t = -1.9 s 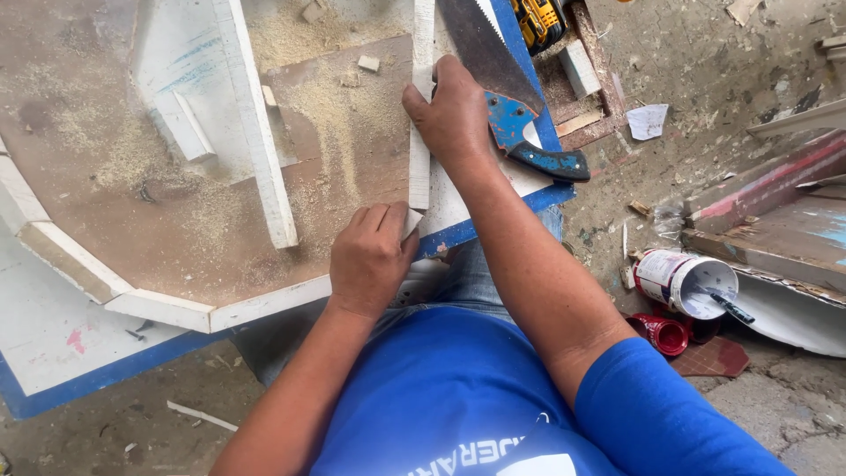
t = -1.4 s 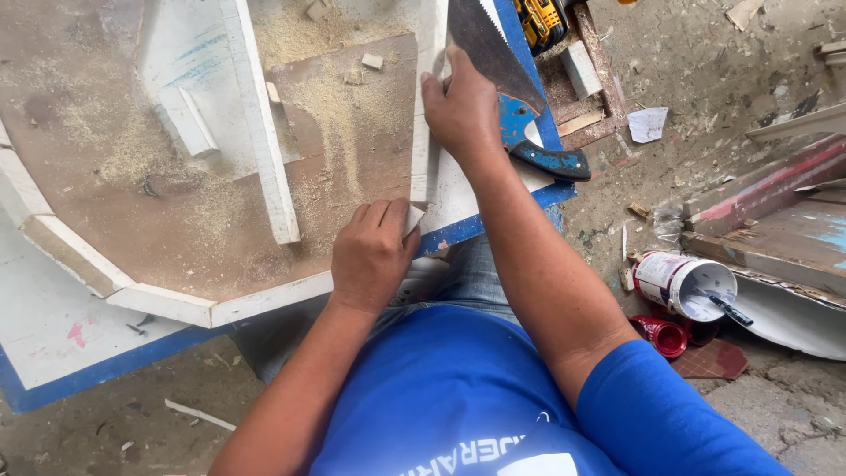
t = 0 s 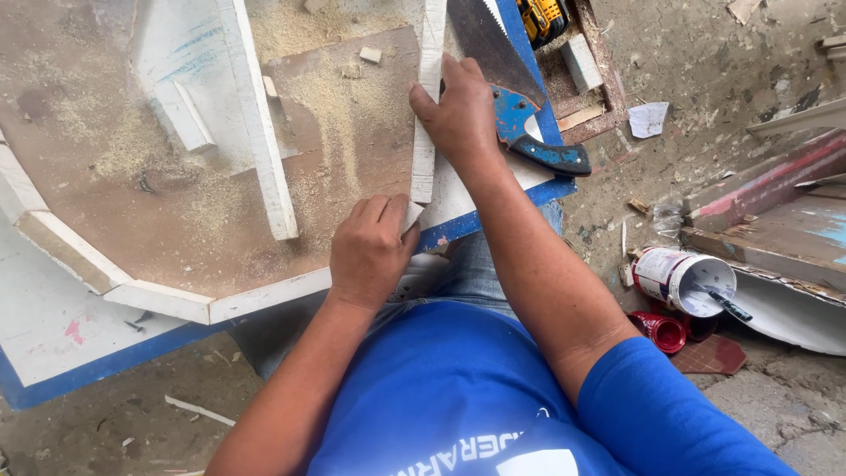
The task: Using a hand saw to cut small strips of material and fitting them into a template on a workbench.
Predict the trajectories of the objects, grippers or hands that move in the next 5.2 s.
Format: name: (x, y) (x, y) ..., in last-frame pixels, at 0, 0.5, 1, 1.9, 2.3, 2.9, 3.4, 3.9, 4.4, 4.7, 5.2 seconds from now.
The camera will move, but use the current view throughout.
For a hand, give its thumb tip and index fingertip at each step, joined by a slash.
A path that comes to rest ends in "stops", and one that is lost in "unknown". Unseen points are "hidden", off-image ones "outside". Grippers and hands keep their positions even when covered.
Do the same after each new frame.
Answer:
left hand: (423, 215)/(405, 202) (423, 214)/(406, 201) (421, 214)/(407, 204) (420, 216)/(406, 196) (416, 219)/(405, 197) (418, 219)/(406, 197) (425, 217)/(406, 200) (423, 216)/(406, 201) (431, 222)/(407, 199) (400, 203)/(395, 207) (371, 253)/(360, 204)
right hand: (413, 83)/(444, 75) (410, 79)/(435, 84) (412, 76)/(435, 70) (411, 76)/(435, 69) (411, 78)/(438, 57) (408, 81)/(442, 57) (410, 81)/(445, 57) (405, 84)/(442, 58) stops

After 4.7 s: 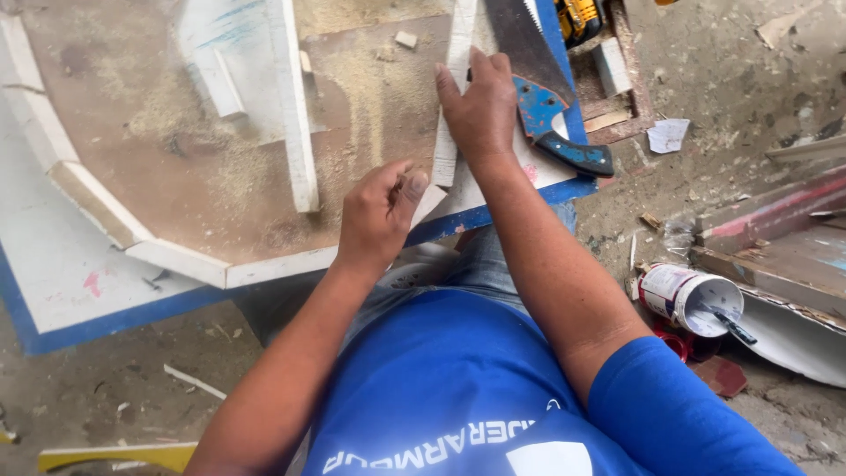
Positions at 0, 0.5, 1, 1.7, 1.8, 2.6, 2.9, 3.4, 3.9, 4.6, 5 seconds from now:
left hand: (425, 179)/(418, 185) (391, 228)/(384, 179) (402, 242)/(388, 188) (412, 266)/(394, 196) (386, 278)/(380, 215) (402, 245)/(387, 216) (395, 272)/(380, 218) (389, 272)/(382, 224) (130, 300)/(79, 275) outside outside/(0, 150)
right hand: (438, 67)/(475, 48) (438, 63)/(472, 52) (439, 63)/(473, 50) (440, 65)/(470, 52) (439, 64)/(471, 51) (440, 64)/(467, 58) (439, 63)/(471, 50) (440, 63)/(471, 51) (441, 62)/(474, 52) (444, 65)/(468, 71) (444, 66)/(466, 70)

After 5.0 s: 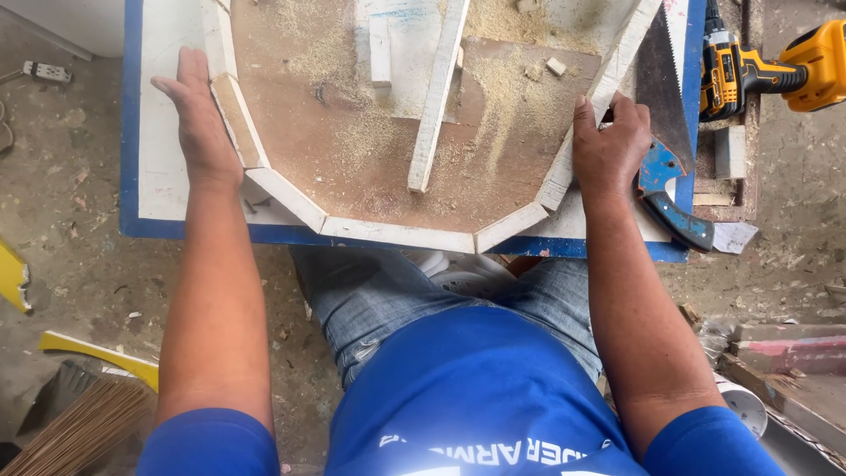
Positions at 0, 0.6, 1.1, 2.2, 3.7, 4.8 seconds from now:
left hand: (152, 86)/(184, 46) (150, 93)/(182, 50) (156, 124)/(181, 72) (159, 124)/(170, 77) (251, 194)/(205, 154) outside/(191, 18)

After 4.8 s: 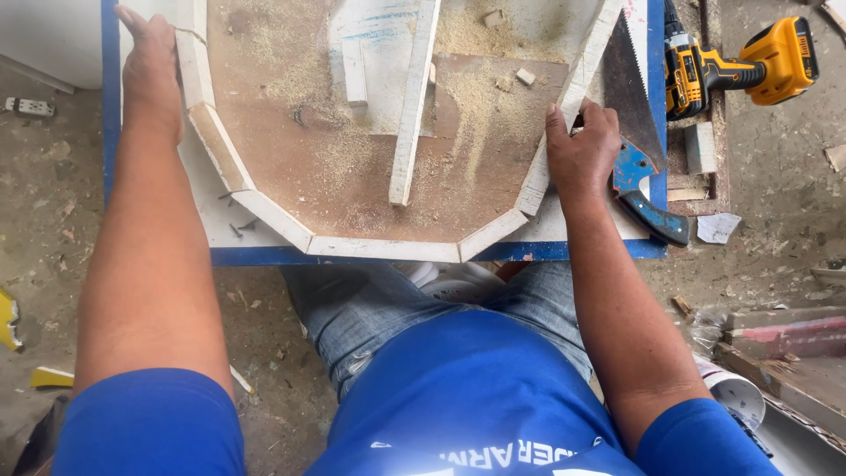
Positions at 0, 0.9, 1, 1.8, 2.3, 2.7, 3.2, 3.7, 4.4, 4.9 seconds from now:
long white wooden strip: (582, 74) (592, 45) (589, 42) (588, 41) (587, 42) (587, 46) (592, 30) (591, 17) stops
left hand: (125, 4)/(160, 56) (201, 19)/(177, 37) (197, 25)/(169, 24) (186, 43)/(183, 31) (189, 40)/(181, 27) (248, 10)/outside outside outside outside outside

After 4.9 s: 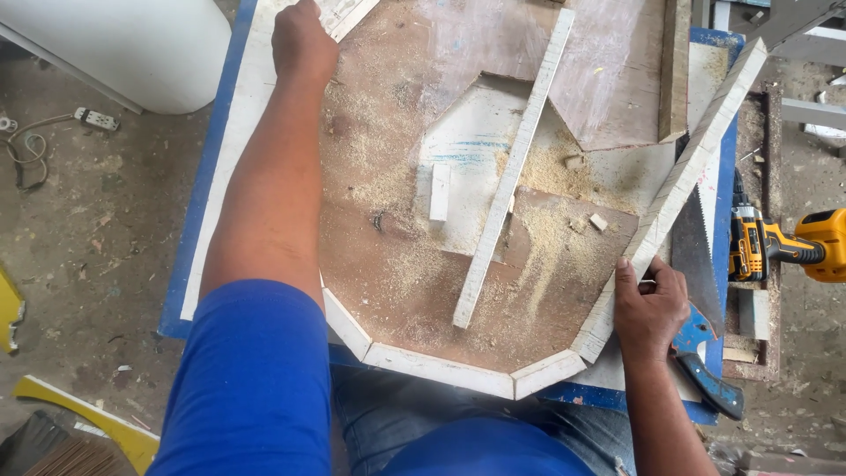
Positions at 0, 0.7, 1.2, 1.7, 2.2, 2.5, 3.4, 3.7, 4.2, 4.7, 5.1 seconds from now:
long white wooden strip: (675, 192) (673, 195) (667, 213) (662, 232) (655, 240) stops
short white mitred wooden piece: (549, 373) (549, 373) (549, 373) (575, 370) (568, 363) (569, 365) (574, 371) (577, 373) (572, 369) stops
left hand: (312, 47)/(313, 21) (320, 9)/(289, 3) (456, 278)/(438, 243) (584, 399)/(583, 356) (575, 385)/(571, 359) (584, 381)/(571, 364) (606, 393)/(574, 372) (615, 400)/(575, 373) (593, 390)/(578, 369) stops

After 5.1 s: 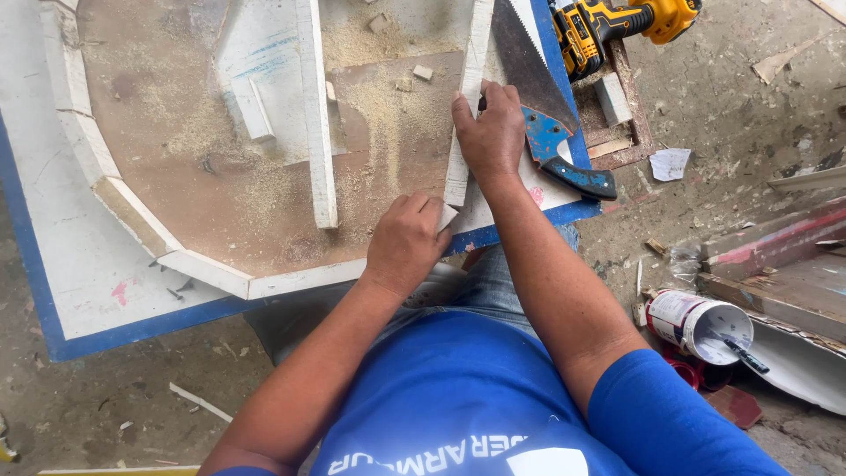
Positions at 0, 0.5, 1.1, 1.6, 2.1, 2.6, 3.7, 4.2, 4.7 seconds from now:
left hand: (458, 223)/(437, 214) (455, 223)/(436, 214) (439, 215)/(439, 198) (432, 213)/(454, 199) (454, 226)/(455, 193) (444, 205)/(455, 191) (455, 234)/(443, 193) (452, 233)/(448, 201) (454, 234)/(445, 204)
right hand: (460, 95)/(476, 96) (459, 95)/(478, 92) (456, 92)/(490, 68) (463, 91)/(488, 69) (464, 91)/(488, 69) (464, 90)/(488, 68) (461, 90)/(480, 76) stops

